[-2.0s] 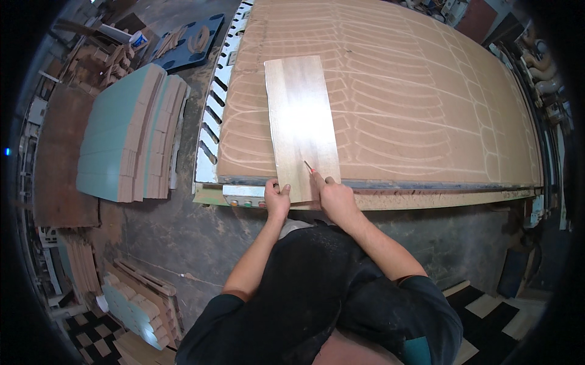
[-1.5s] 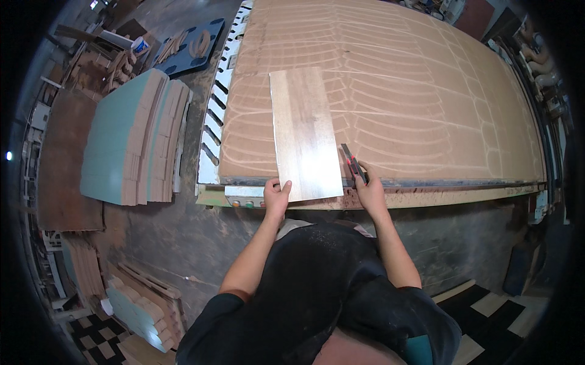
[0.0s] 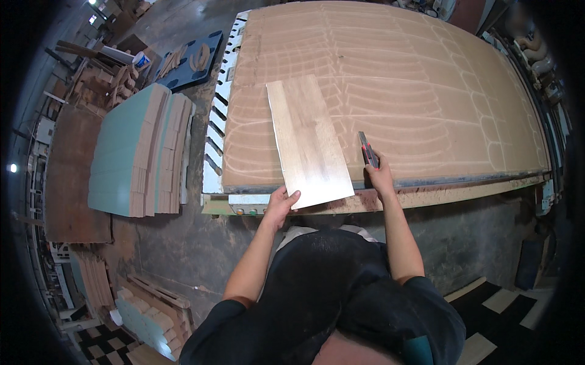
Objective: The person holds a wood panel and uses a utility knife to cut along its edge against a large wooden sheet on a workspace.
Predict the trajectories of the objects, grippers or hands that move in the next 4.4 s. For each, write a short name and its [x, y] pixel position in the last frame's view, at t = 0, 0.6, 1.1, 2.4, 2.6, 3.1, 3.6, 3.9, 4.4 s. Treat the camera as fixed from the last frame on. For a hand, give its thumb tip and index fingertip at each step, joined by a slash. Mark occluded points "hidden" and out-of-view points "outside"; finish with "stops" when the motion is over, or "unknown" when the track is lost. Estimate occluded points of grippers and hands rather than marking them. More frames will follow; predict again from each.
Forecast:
light wood-grain panel: [307, 138] [306, 124] [306, 131] [305, 133] [305, 134] [306, 138] [307, 134] [306, 140] [306, 134]
red and black utility knife: [368, 151] [369, 151] [369, 151] [368, 151] [367, 151] [367, 152] [380, 155] [385, 151] [376, 164]
left hand: [298, 191]/[297, 188] [295, 190]/[294, 183] [295, 189]/[293, 183] [295, 189]/[294, 184] [295, 190]/[294, 185] [295, 190]/[294, 183] [302, 181]/[296, 180] [296, 185]/[288, 184] [294, 187]/[290, 176]
right hand: [368, 166]/[373, 151] [368, 166]/[373, 150] [367, 166]/[372, 150] [366, 167]/[371, 151] [366, 167]/[371, 151] [365, 166]/[371, 151] [379, 157]/[378, 149] [386, 148]/[380, 149] [366, 164]/[361, 161]

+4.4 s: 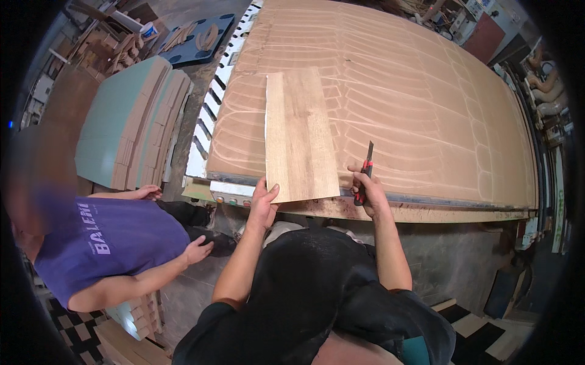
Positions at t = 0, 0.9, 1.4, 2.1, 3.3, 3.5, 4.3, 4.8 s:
light wood-grain panel: [300, 133] [287, 119] [283, 121] [327, 119] [331, 127] [318, 142] [262, 114] [286, 125]
red and black utility knife: [365, 174] [346, 181] [343, 180] [378, 185] [411, 201] [415, 207] [396, 196] [379, 198]
left hand: [279, 184]/[276, 172] [271, 186]/[266, 174] [273, 187]/[268, 174] [303, 177]/[300, 163] [271, 127]/[253, 100] [256, 118]/[241, 94] [230, 138]/[233, 142] [255, 142]/[257, 146]
right hand: [355, 173]/[350, 168] [332, 183]/[331, 173] [329, 184]/[331, 169] [362, 187]/[366, 169] [398, 208]/[391, 181] [403, 218]/[393, 190] [400, 186]/[384, 174] [374, 189]/[363, 182]

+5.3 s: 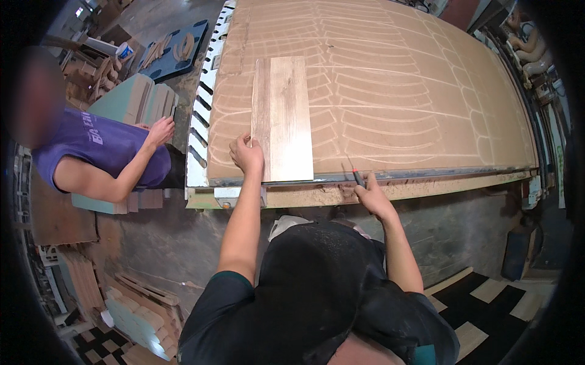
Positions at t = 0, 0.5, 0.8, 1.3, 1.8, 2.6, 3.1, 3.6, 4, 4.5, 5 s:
red and black utility knife: [357, 178] [336, 165] [335, 165] [335, 163] [329, 156] [317, 156] [317, 156] [315, 157] [320, 154] [313, 157] [310, 161]
left hand: [256, 140]/[249, 137] [298, 182]/[289, 155] [299, 180]/[288, 154] [298, 178]/[285, 153] [294, 177]/[282, 151] [285, 178]/[276, 159] [285, 177]/[279, 160] [282, 176]/[278, 160] [244, 175]/[245, 161] [240, 185]/[243, 165] [241, 184]/[239, 166]
right hand: [355, 186]/[358, 180] [339, 173]/[338, 162] [339, 172]/[338, 164] [337, 173]/[337, 163] [326, 172]/[326, 166] [314, 173]/[311, 164] [314, 173]/[311, 162] [312, 174]/[309, 164] [314, 169]/[312, 161] [307, 170]/[305, 163] [303, 172]/[301, 164]

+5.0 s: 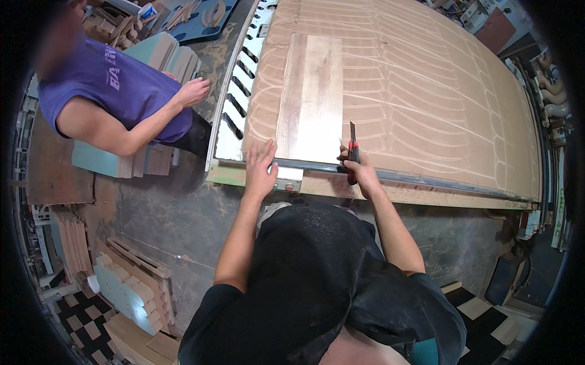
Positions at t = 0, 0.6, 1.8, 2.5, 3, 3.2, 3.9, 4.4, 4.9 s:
light wood-grain panel: [311, 96] [311, 96] [317, 94] [317, 94] [318, 95] [319, 94] [319, 95] [325, 96] [329, 97]
red and black utility knife: [353, 151] [352, 150] [356, 153] [313, 170] [310, 166] [309, 165] [341, 158] [351, 160] [356, 161]
left hand: [274, 164]/[276, 144] [277, 163]/[274, 142] [283, 159]/[276, 144] [287, 157]/[280, 143] [296, 161]/[294, 149] [296, 160]/[294, 149] [296, 158]/[281, 131] [303, 160]/[298, 136] [304, 162]/[298, 135]
right hand: [344, 162]/[342, 153] [344, 161]/[341, 151] [346, 161]/[345, 149] [309, 182]/[321, 178] [306, 179]/[318, 174] [305, 178]/[317, 172] [334, 166]/[342, 158] [342, 168]/[345, 163] [347, 168]/[351, 164]

